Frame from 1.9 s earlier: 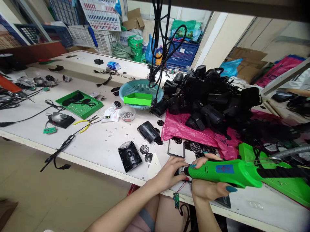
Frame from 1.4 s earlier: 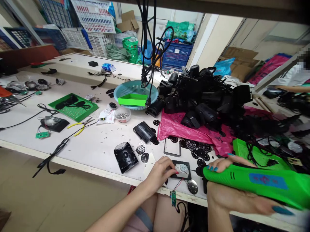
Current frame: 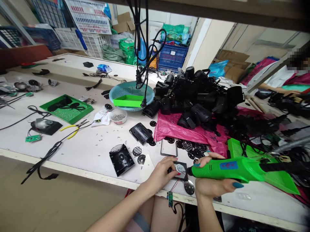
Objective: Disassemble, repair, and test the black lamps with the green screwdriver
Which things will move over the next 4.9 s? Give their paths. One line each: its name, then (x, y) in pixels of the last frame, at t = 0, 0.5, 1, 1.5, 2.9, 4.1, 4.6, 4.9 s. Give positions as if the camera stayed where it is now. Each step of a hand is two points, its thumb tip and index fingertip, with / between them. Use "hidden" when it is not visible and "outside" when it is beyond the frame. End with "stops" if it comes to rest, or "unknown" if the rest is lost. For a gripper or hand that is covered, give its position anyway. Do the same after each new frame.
green electric screwdriver: (227, 169) (254, 181) (204, 149) (195, 147) (197, 151) (252, 198) (245, 198) (250, 205)
left hand: (180, 173)/(176, 174) (180, 179)/(174, 160) (181, 178)/(178, 165) (180, 178)/(179, 164) (180, 178)/(178, 165) (170, 170)/(167, 167) (171, 171)/(169, 169) (166, 165)/(170, 168)
right hand: (243, 188)/(211, 157) (306, 221)/(230, 158) (210, 155)/(189, 144) (202, 151)/(186, 144) (204, 157)/(187, 148) (278, 225)/(232, 176) outside/(216, 172) outside/(221, 176)

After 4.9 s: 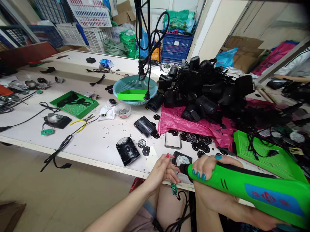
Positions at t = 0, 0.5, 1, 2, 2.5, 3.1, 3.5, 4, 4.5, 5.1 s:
green electric screwdriver: (252, 189) (239, 162) (229, 156) (230, 155) (230, 155) (228, 153) (250, 129) (277, 107) stops
white LED module with circuit board and cord: (183, 160) (184, 163) (183, 162) (183, 162) (183, 162) (183, 162) (184, 162) (181, 162) (190, 170) (184, 163)
left hand: (170, 155)/(173, 158) (183, 173)/(186, 156) (184, 171)/(187, 156) (184, 171)/(187, 156) (184, 172)/(187, 156) (184, 172)/(187, 156) (184, 174)/(187, 153) (182, 173)/(185, 153) (193, 184)/(196, 159) (185, 171)/(192, 162)
right hand: (263, 221)/(224, 164) (256, 179)/(217, 147) (242, 172)/(210, 146) (246, 168)/(211, 144) (242, 167)/(211, 144) (239, 164)/(211, 141) (214, 159)/(238, 151) (183, 161)/(184, 154) unknown

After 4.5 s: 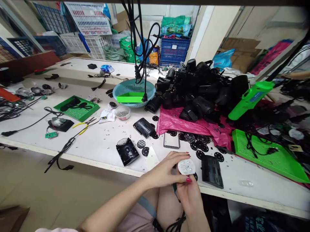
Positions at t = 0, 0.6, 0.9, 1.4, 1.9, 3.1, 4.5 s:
white LED module with circuit board and cord: (186, 168) (182, 162) (181, 162) (181, 158) stops
black perforated metal disc: (192, 176) (192, 176) (192, 176) (191, 176) (195, 178) (191, 227) (201, 224)
left hand: (189, 182)/(192, 157) (183, 170)/(189, 160) (181, 168)/(187, 158) (181, 171)/(187, 167) (192, 174)/(193, 173) (169, 201)/(174, 204) (179, 206)/(185, 200)

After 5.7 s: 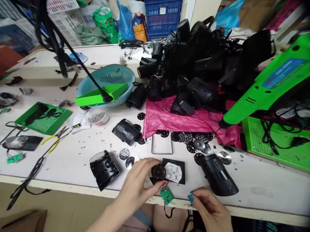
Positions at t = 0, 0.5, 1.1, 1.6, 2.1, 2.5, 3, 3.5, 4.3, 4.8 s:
green electric screwdriver: (271, 84) (271, 84) (271, 84) (271, 84) (271, 84) (271, 84) (262, 97) hidden hidden hidden
black perforated metal disc: (158, 172) (176, 174) (175, 175) (177, 173) (175, 174) (175, 176) stops
left hand: (162, 183)/(162, 165) (179, 186)/(180, 165) (176, 184)/(180, 165) (176, 186)/(179, 168) (176, 184)/(178, 168) (176, 184)/(178, 170) (177, 183)/(178, 168) (180, 185)/(179, 170) (179, 186)/(179, 172) (179, 185)/(180, 173)
right hand: (190, 195)/(192, 199) (194, 191)/(194, 189) (179, 177)/(177, 177) (177, 173)/(182, 172) (173, 175)/(182, 171) (184, 173)/(190, 165) (232, 106)/(270, 92) unknown

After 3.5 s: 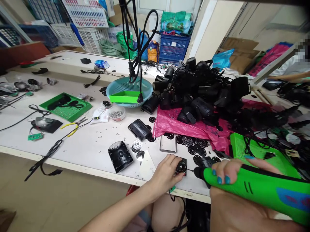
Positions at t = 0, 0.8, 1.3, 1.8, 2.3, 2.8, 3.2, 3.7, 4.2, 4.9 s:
green electric screwdriver: (262, 189) (241, 184) (231, 184) (244, 137) (254, 104) stops
white LED module with circuit board and cord: hidden hidden hidden hidden (179, 168) (181, 164) (180, 165) (180, 163) (191, 186) (166, 180)
black perforated metal disc: (181, 166) (181, 166) (181, 167) (180, 169) (180, 167) (186, 159) hidden hidden hidden hidden
black lamp housing with clear lens: (120, 157) (120, 157) (120, 157) (120, 157) (120, 157) (124, 154) (129, 157) (153, 167) (158, 170) (165, 182)
left hand: (183, 174)/(183, 162) (183, 174)/(183, 163) (183, 173)/(184, 164) (184, 184)/(181, 153) (107, 155)/(103, 152) (120, 154)/(119, 149) (126, 155)/(127, 149) (148, 162)/(149, 154) (149, 159)/(157, 152) (154, 167)/(163, 157)
right hand: (279, 197)/(246, 164) (261, 216)/(218, 160) (244, 206)/(205, 160) unknown

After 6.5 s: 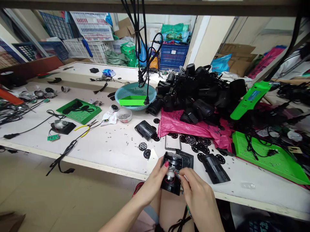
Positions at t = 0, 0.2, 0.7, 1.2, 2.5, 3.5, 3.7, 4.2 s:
left hand: (168, 163)/(172, 154) (174, 170)/(171, 155) (173, 175)/(169, 155) (177, 177)/(171, 158) (169, 176)/(161, 155) (174, 164)/(174, 163) (172, 162)/(177, 167) (166, 159)/(179, 168)
right hand: (183, 175)/(180, 179) (182, 177)/(178, 180) (184, 182)/(182, 182) (187, 185)/(181, 183) (180, 180)/(177, 171) (182, 172)/(179, 171) stops

